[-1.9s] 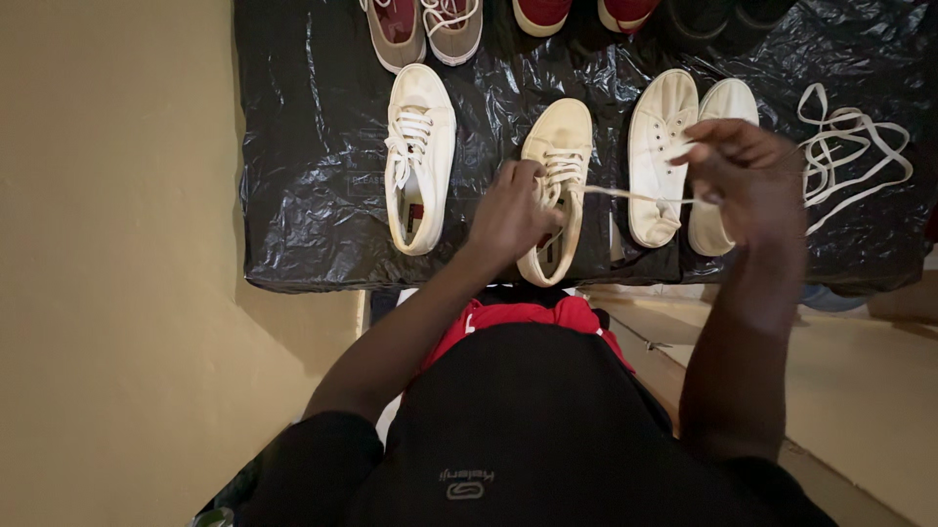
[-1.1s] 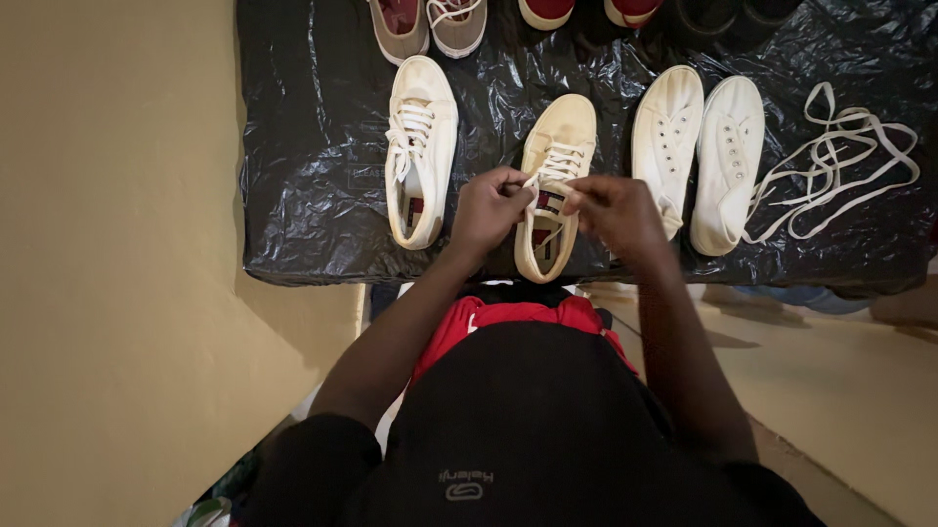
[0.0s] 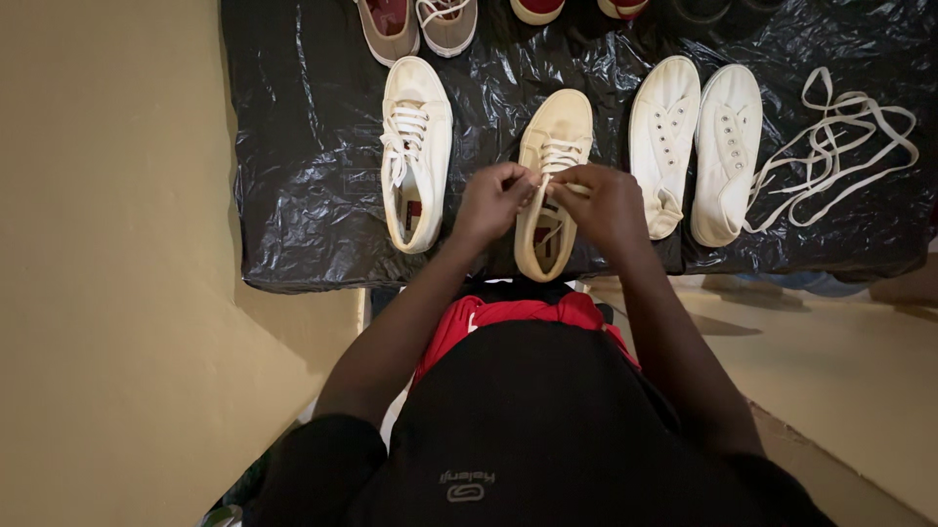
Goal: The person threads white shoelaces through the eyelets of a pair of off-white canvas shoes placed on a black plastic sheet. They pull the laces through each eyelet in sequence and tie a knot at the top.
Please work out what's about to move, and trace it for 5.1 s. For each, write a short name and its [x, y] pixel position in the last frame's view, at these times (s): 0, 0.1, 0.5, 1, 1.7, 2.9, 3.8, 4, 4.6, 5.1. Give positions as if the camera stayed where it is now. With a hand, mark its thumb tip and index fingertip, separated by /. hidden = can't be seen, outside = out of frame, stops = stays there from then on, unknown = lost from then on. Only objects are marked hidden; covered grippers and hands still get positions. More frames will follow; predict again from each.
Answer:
left hand: [537, 178]/[535, 189] [523, 167]/[525, 180] [309, 38]/[332, 51] [556, 208]/[567, 151] [549, 192]/[539, 178] [555, 177]/[569, 180] [567, 181]/[556, 169] [568, 184]/[561, 171] [537, 195]/[535, 148] [539, 197]/[533, 160]
right hand: [547, 188]/[555, 176] [550, 195]/[567, 175] [564, 221]/[594, 182] [558, 238]/[559, 214] [635, 195]/[639, 194] [556, 209]/[585, 178] [577, 199]/[577, 188] [584, 195]/[581, 187] [685, 173]/[683, 173] [597, 191]/[594, 173]

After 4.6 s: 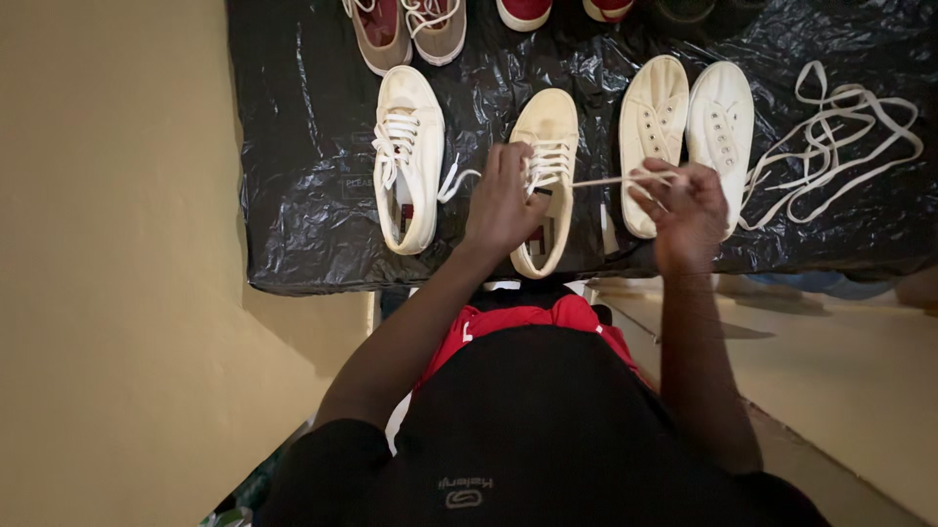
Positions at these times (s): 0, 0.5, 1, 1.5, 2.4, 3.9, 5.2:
white shoelace: [558, 170] [552, 170] [547, 172] [534, 175] [552, 172] [544, 160] [541, 173]
left hand: [532, 196]/[527, 150] [533, 199]/[526, 163] [533, 194]/[526, 184] [465, 178]/[465, 180] [513, 210]/[515, 178] [517, 193]/[512, 198] [546, 145]/[555, 136]
right hand: [680, 169]/[678, 170] [592, 191]/[588, 172] [565, 214]/[579, 204] [590, 206]/[594, 224] [581, 180]/[586, 167] [559, 152]/[549, 116] [563, 176]/[557, 161]

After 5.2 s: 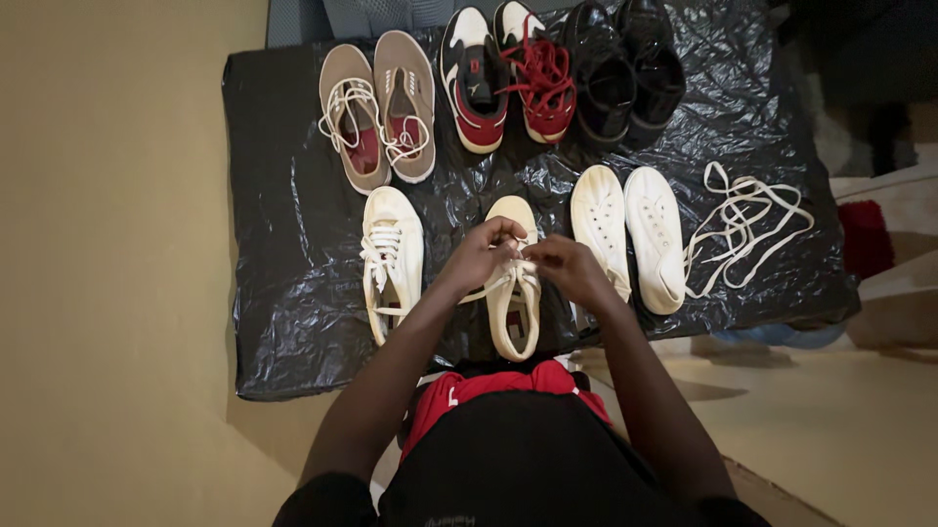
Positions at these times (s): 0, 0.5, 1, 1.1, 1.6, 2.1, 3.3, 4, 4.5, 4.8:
left hand: [515, 244]/[522, 235] [494, 236]/[501, 234] [497, 240]/[504, 238] [501, 248]/[503, 241] [506, 250]/[501, 248] [494, 245]/[496, 243] [473, 222]/[486, 222] [478, 222]/[487, 224] [504, 259]/[492, 245] [491, 252]/[493, 250]
right hand: [533, 268]/[525, 255] [530, 250]/[528, 246] [524, 247]/[517, 223] [534, 250]/[528, 228] [532, 251]/[529, 236] [522, 246]/[524, 240] [516, 239]/[515, 231] [534, 228]/[532, 212] [522, 251]/[531, 247] [525, 266]/[533, 264]

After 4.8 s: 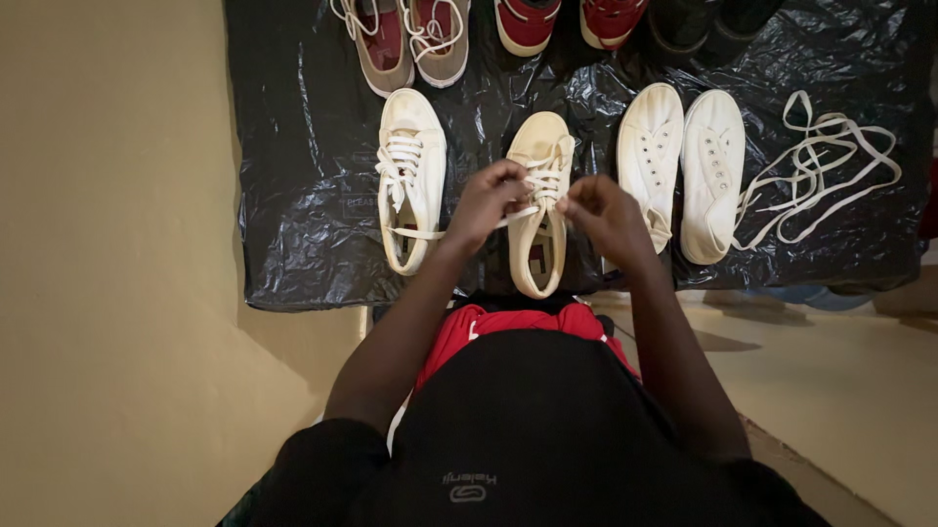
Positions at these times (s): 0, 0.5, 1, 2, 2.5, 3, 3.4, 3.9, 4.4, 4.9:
left hand: [523, 185]/[525, 183] [547, 223]/[522, 169] [538, 225]/[529, 181] [488, 148]/[500, 146] [511, 209]/[508, 187] [545, 228]/[544, 189] [541, 221]/[526, 195] [530, 216]/[526, 203] [532, 215]/[528, 204] [530, 187]/[526, 183]
right hand: [560, 203]/[569, 202] [576, 209]/[571, 220] [622, 211]/[615, 218] [622, 216]/[619, 238] [657, 212]/[651, 234] [560, 210]/[561, 193] [556, 209]/[559, 199] [560, 197]/[563, 196] [560, 186]/[556, 167] [596, 185]/[597, 170]

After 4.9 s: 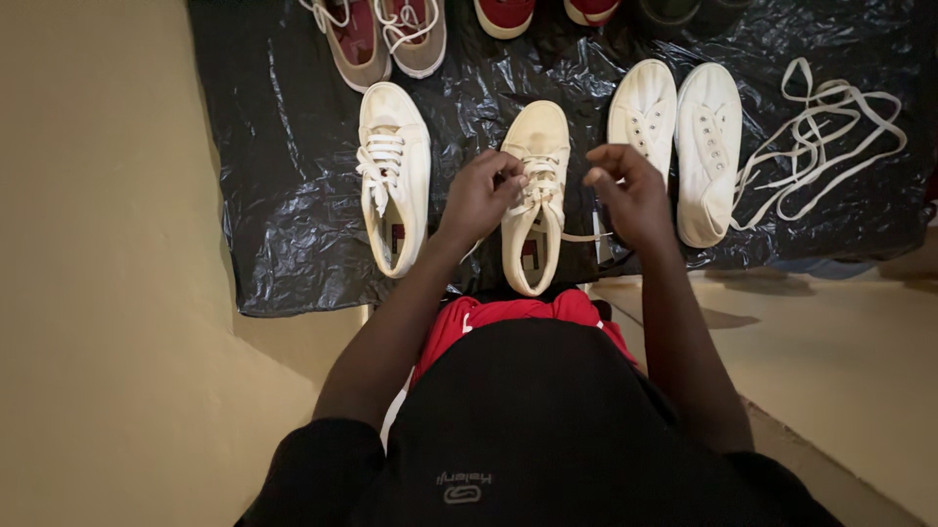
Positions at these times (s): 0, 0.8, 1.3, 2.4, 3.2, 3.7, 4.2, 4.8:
left hand: [524, 180]/[520, 175] [516, 192]/[514, 184] [508, 176]/[513, 161] [526, 165]/[523, 151] [518, 165]/[511, 159] [531, 170]/[529, 166] [533, 188]/[528, 176] [537, 179]/[532, 174]
right hand: [593, 174]/[593, 159] [554, 178]/[547, 164] [549, 166]/[549, 154] [555, 167]/[557, 155] [569, 218]/[580, 241] [582, 233]/[588, 250] [575, 230]/[588, 238] [557, 190]/[555, 175]

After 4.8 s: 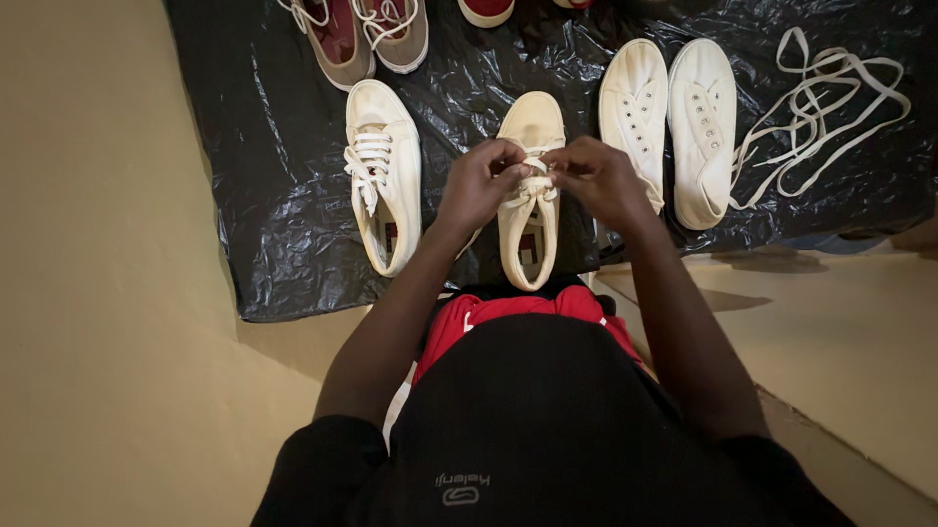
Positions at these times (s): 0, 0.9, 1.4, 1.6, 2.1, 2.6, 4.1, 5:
off-white canvas shoe: [531, 190] [528, 191] [536, 192] [533, 193] [532, 192] [535, 193] [534, 189] [544, 206]
white shoelace: [533, 176] [536, 175] [543, 175] [538, 176] [538, 174] [542, 176] [541, 177] [555, 186]
left hand: [527, 169]/[522, 163] [519, 170]/[517, 163] [528, 164]/[535, 155] [529, 165]/[528, 159] [517, 165]/[522, 158] [535, 155]/[535, 148] [544, 224]/[529, 121] [552, 138]/[538, 165]
right hand: [548, 179]/[546, 163] [544, 137]/[540, 111] [564, 175]/[561, 155] [558, 175]/[549, 159] [537, 146]/[534, 128] [583, 143]/[582, 123] [592, 208]/[592, 222] [631, 165]/[620, 183]

